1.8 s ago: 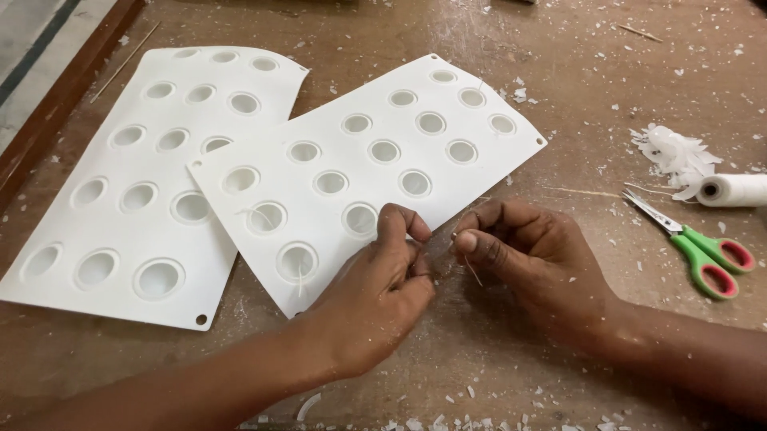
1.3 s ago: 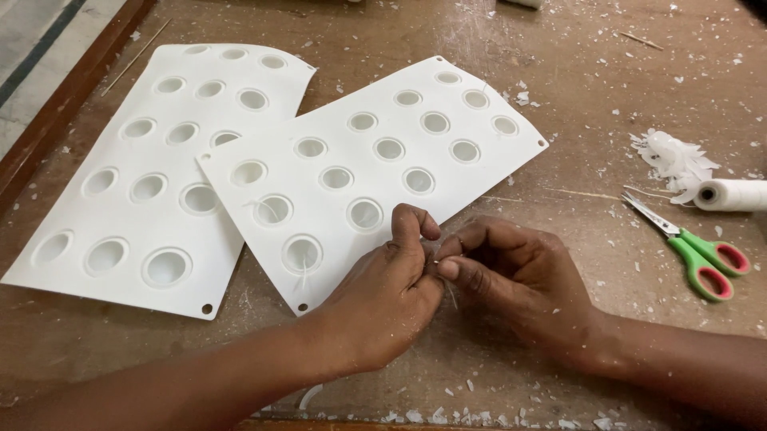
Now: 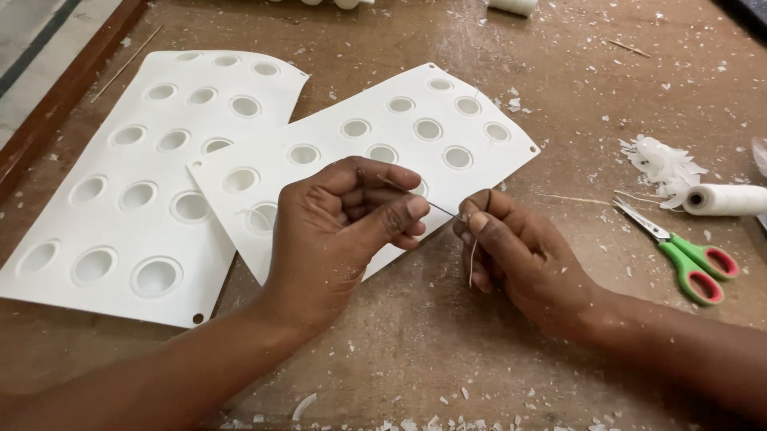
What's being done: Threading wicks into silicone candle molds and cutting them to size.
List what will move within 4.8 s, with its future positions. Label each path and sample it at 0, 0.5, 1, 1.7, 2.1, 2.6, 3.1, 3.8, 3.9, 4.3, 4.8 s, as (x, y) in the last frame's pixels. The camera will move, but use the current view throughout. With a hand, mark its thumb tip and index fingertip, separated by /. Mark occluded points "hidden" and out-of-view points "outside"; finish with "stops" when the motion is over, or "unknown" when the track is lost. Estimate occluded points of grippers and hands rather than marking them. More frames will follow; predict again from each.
metal needle: (422, 201) (425, 213) (440, 229) (442, 234) (442, 238) (442, 238) (443, 238) (443, 237) (443, 236) (446, 218) (442, 215)
short white wick piece: (472, 251) (457, 246) (446, 255) (445, 260) (444, 262) (444, 263) (443, 263) (444, 263) (445, 262) (448, 253) (445, 251)
left hand: (416, 205)/(416, 191) (429, 226)/(438, 218) (442, 257)/(450, 248) (440, 259)/(451, 257) (446, 261)/(454, 256) (444, 261)/(445, 259) (445, 261)/(445, 259) (449, 263)/(444, 263) (448, 259)/(443, 260) (442, 243)/(441, 223) (442, 241)/(432, 228)
right hand: (476, 216)/(461, 225) (474, 231)/(462, 233) (465, 238)/(456, 236) (466, 238)/(457, 234) (469, 238)/(458, 229) (467, 235)/(459, 227) (470, 234)/(456, 225) (469, 231)/(457, 228) (470, 229)/(459, 227) (466, 236)/(457, 235) (458, 248)/(442, 242)

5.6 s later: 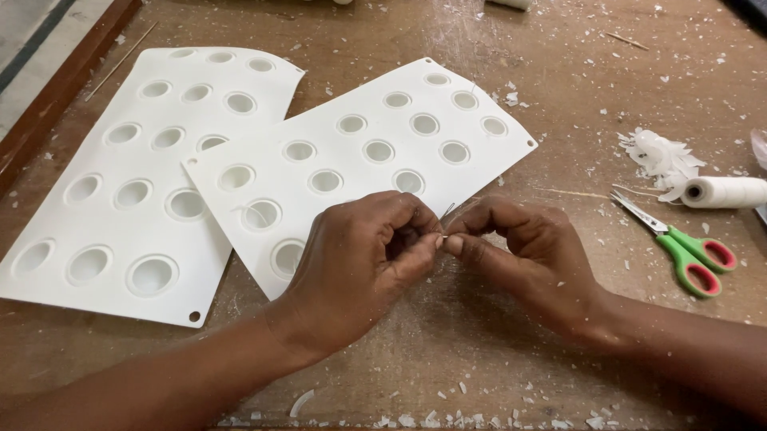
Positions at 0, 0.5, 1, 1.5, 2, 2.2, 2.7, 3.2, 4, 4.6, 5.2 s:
metal needle: (446, 214) (441, 229) (440, 227) (443, 232) (444, 229) (443, 230) (444, 230) (445, 230) (444, 230) (443, 235) hidden
short white wick piece: (443, 241) (442, 238) (459, 258) (455, 253) (456, 251) (457, 251) (457, 251) (457, 251) (457, 251) (455, 253) (455, 259)
right hand: (460, 244)/(451, 241) (457, 244)/(442, 236) (458, 237)/(448, 239) (473, 223)/(458, 222) (475, 223)/(457, 221) (474, 223)/(457, 220) (470, 224)/(456, 220) (469, 226)/(457, 220) (468, 228)/(457, 221) (467, 230)/(453, 226) (463, 236)/(450, 229)

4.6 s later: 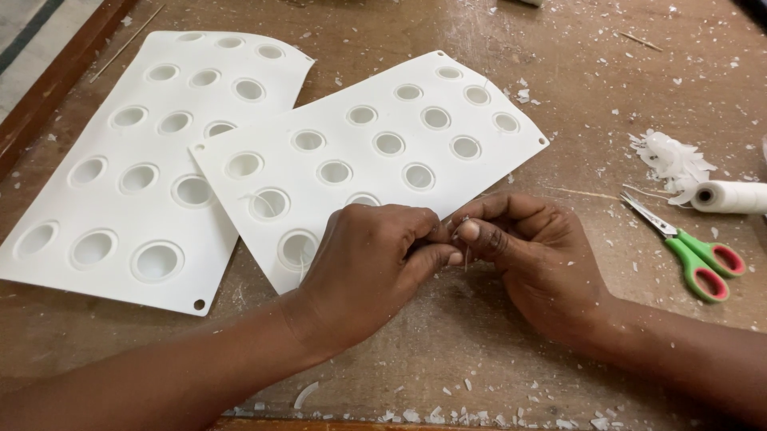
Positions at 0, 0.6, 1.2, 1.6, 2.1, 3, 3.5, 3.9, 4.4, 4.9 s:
metal needle: (455, 232) hidden hidden hidden hidden (444, 251) (448, 251) (452, 250) (454, 245) (450, 237)
short white wick piece: (466, 251) (466, 257) (455, 254) (456, 259) (460, 258) (444, 227) (449, 229) (455, 225) (472, 203) (475, 201)
left hand: (455, 252)/(436, 252) (452, 239)/(447, 223) (453, 238)/(438, 223) (452, 228)/(435, 226) (449, 221)/(433, 222) (421, 213)/(409, 211) (422, 223)/(411, 219) (435, 237)/(418, 239) (437, 267)/(427, 268) (433, 265)/(426, 260)
right hand: (480, 229)/(465, 224) (475, 235)/(461, 227) (461, 243)/(446, 240) (461, 241)/(448, 243) (460, 241)/(447, 242) (463, 237)/(451, 240) (471, 236)/(457, 235) (477, 230)/(465, 230) (483, 219)/(472, 219) (476, 241)/(475, 230)

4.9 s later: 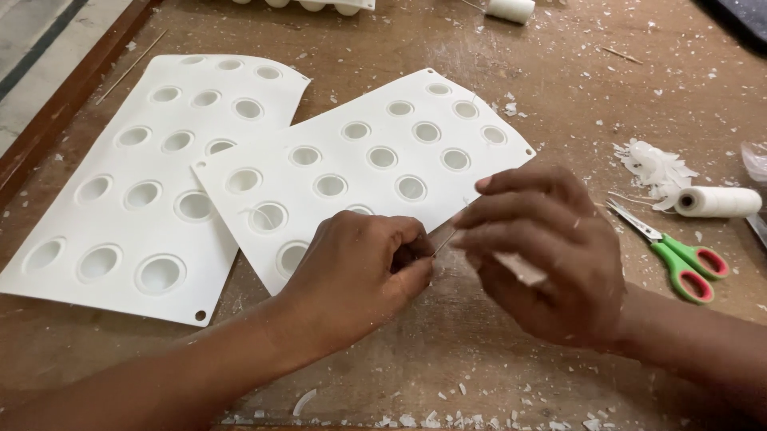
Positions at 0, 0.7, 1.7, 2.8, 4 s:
white silicone sphere mold with wicks: (364, 170) (364, 170) (393, 147) (391, 137) (378, 165)
metal needle: (443, 243) (477, 222) (356, 68) (322, 109) hidden
short white wick piece: (465, 208) hidden (467, 43) hidden hidden
left hand: (428, 269)/(422, 266) (258, 228)/(209, 248) (287, 113)/(287, 104) (275, 110)/(281, 103) (299, 137)/(280, 94)
right hand: (466, 245)/(465, 234) (519, 225)/(503, 210) (420, 82)/(414, 70) (356, 119)/(353, 109) (353, 121)/(325, 95)

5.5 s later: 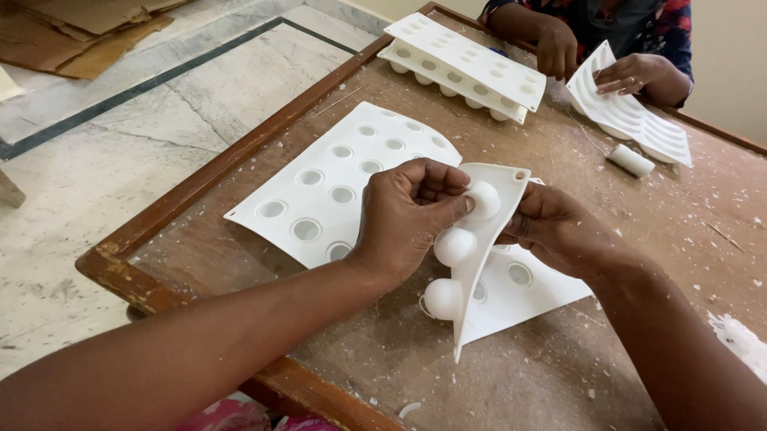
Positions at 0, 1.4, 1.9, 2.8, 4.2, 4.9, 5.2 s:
white silicone sphere mold with wicks: (501, 257) (508, 253) (505, 255) (503, 256) (501, 261) (503, 261) (481, 249)
metal needle: hidden hidden hidden hidden (485, 202) (539, 194) (631, 191)
short white wick piece: hidden hidden hidden hidden hidden (503, 203) (465, 215)
left hand: (471, 200)/(465, 184) (487, 211)/(481, 182) (486, 214)/(479, 180) (485, 214)/(477, 182) (485, 229)/(472, 196) (482, 234)/(471, 201) (437, 141)/(436, 147)
right hand: (503, 220)/(481, 213) (514, 225)/(489, 205) (514, 222)/(488, 207) (512, 222)/(489, 214) (512, 183)/(526, 180) (595, 152)/(605, 148) (698, 104)/(702, 99)

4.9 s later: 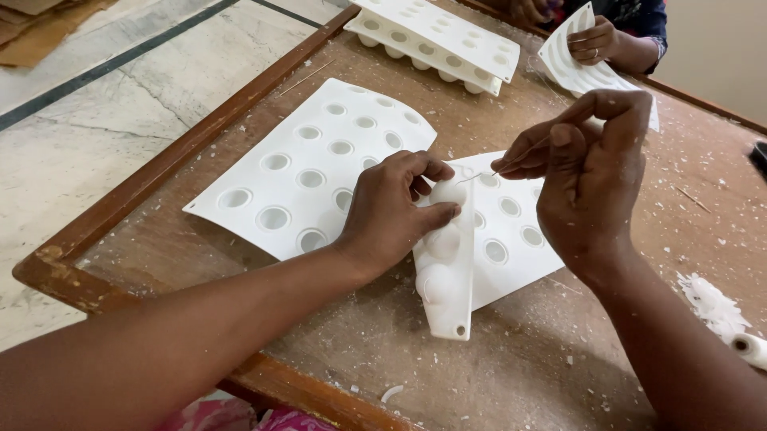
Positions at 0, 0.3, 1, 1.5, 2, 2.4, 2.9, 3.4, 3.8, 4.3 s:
white silicone sphere mold with wicks: (479, 237) (457, 227) (452, 236) (463, 237) (460, 246) (477, 256) (456, 316) (456, 316) (536, 261) (630, 174)
white silicone sphere mold: (314, 165) (314, 165) (314, 165) (314, 165) (316, 185) (299, 167) (486, 319) (581, 389) stops
metal needle: (509, 165) (601, 156) hidden hidden hidden hidden hidden hidden hidden hidden
short white wick piece: (475, 177) (438, 193) (376, 219) (394, 212) (348, 210) hidden hidden hidden (380, 210) (422, 116)
left hand: (457, 212)/(445, 178) (400, 115)/(403, 123) (385, 192)/(372, 193) (397, 177)/(400, 186) (292, 164)/(249, 183) (324, 122)/(303, 94) (734, 259)/(696, 239) (426, 193)/(377, 192) (382, 186)/(379, 188) (432, 82)/(432, 74)
right hand: (563, 117)/(573, 112) (663, 59)/(666, 54) (620, 160)/(617, 165) (523, 277)/(516, 256) (573, 242)/(571, 231) (588, 247)/(592, 231) (722, 266)/(742, 234) (696, 249)/(689, 238) (598, 245)/(593, 237) (641, 217)/(647, 211)

